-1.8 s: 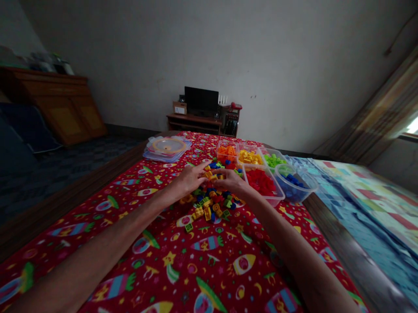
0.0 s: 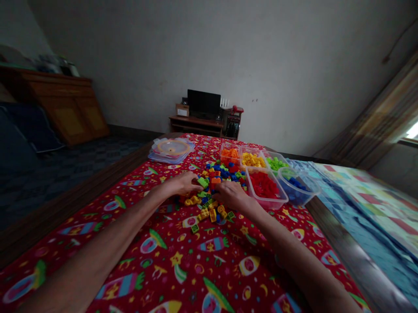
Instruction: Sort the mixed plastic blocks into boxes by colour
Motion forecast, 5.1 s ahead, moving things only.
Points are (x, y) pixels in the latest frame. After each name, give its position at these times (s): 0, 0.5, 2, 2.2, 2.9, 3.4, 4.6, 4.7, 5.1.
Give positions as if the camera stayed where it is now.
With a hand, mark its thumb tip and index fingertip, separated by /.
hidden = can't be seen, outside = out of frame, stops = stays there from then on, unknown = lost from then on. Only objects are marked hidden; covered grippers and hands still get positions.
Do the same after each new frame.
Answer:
left hand: (201, 188)/(198, 188) (202, 187)/(199, 188) (203, 174)/(200, 178) (198, 175)/(197, 176) (184, 189)/(186, 180) (186, 188)/(190, 184) (209, 169)/(210, 171) (210, 171)/(211, 169) (212, 183)/(212, 176)
right hand: (215, 195)/(217, 194) (219, 191)/(219, 195) (247, 148)/(248, 152) (250, 145)/(251, 148) (209, 170)/(206, 171) unknown

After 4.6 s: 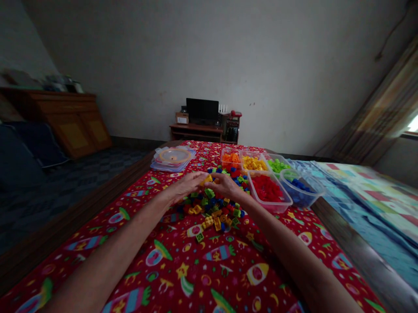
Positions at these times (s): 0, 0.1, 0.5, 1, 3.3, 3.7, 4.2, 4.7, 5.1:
small bunch of yellow blocks: (209, 178) (210, 175) (214, 180) (222, 171) (250, 158) hidden hidden hidden hidden
left hand: (210, 177)/(212, 177) (212, 178)/(213, 175) (214, 190)/(215, 183) (210, 182)/(210, 177) (189, 183)/(193, 186) (198, 181)/(199, 177) (215, 192)/(217, 187) (209, 183)/(211, 188) (207, 182)/(208, 188)
right hand: (203, 184)/(205, 184) (206, 178)/(206, 183) (207, 178)/(210, 180) (223, 168)/(224, 171) (253, 157)/(246, 156) (237, 178)/(225, 175) (220, 195)/(214, 193) (225, 191)/(219, 184) (222, 189)/(218, 186)

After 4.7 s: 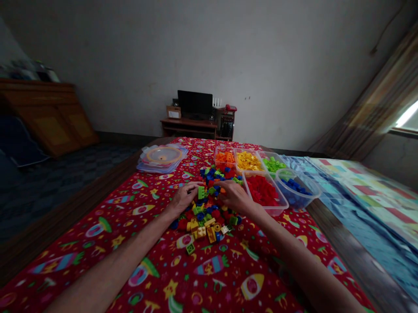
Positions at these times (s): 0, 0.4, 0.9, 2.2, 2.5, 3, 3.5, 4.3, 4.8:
small bunch of green blocks: (201, 192) (201, 191) (207, 192) (212, 190) (215, 188) (210, 196) (270, 151) hidden hidden
left hand: (201, 187)/(204, 191) (199, 186)/(201, 191) (206, 189)/(206, 193) (196, 212)/(198, 211) (207, 195)/(207, 185) (217, 197)/(207, 181) (207, 184)/(208, 184) (188, 182)/(193, 180) (185, 184)/(190, 182)
right hand: (219, 195)/(212, 186) (215, 193)/(211, 189) (212, 191)/(206, 187) (214, 195)/(209, 191) (215, 196)/(208, 186) (210, 207)/(204, 203) (266, 153)/(266, 152) (223, 167)/(221, 168) (194, 173)/(199, 171)

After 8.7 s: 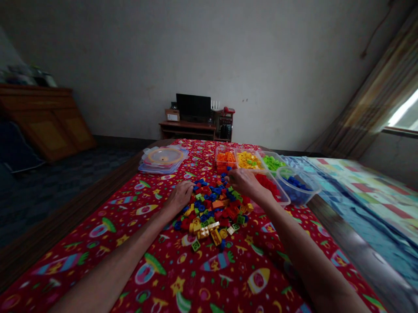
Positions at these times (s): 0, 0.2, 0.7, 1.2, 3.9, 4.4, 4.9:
left hand: (192, 187)/(196, 188) (192, 186)/(196, 188) (192, 186)/(195, 188) (192, 186)/(195, 188) (192, 186)/(195, 188) (201, 192)/(204, 187) (203, 189)/(203, 186)
right hand: (227, 178)/(231, 183) (238, 181)/(234, 184) (249, 159)/(249, 157) (256, 156)/(253, 156) (267, 154)/(258, 153) (232, 191)/(220, 190) (219, 194)/(213, 193)

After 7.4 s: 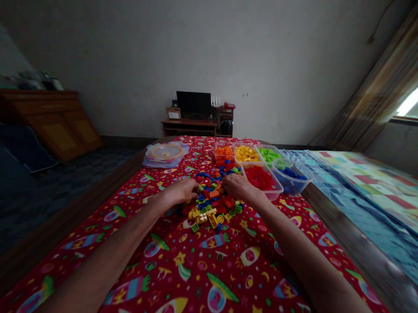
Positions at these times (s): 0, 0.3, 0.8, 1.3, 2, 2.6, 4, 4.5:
small bunch of blue blocks: hidden hidden (200, 190) (211, 184) (288, 151) hidden hidden hidden
left hand: (196, 196)/(196, 198) (196, 195)/(199, 193) (199, 197)/(204, 190) (211, 185)/(209, 177) (198, 175)/(199, 175) (225, 215)/(232, 202) (205, 190)/(201, 189) (200, 195)/(202, 193)
right hand: (229, 186)/(224, 189) (224, 187)/(226, 190) (223, 179)/(220, 170) (208, 191)/(201, 184) (285, 151)/(281, 149) (258, 154)/(253, 154) (224, 185)/(218, 185) (222, 196)/(220, 188)

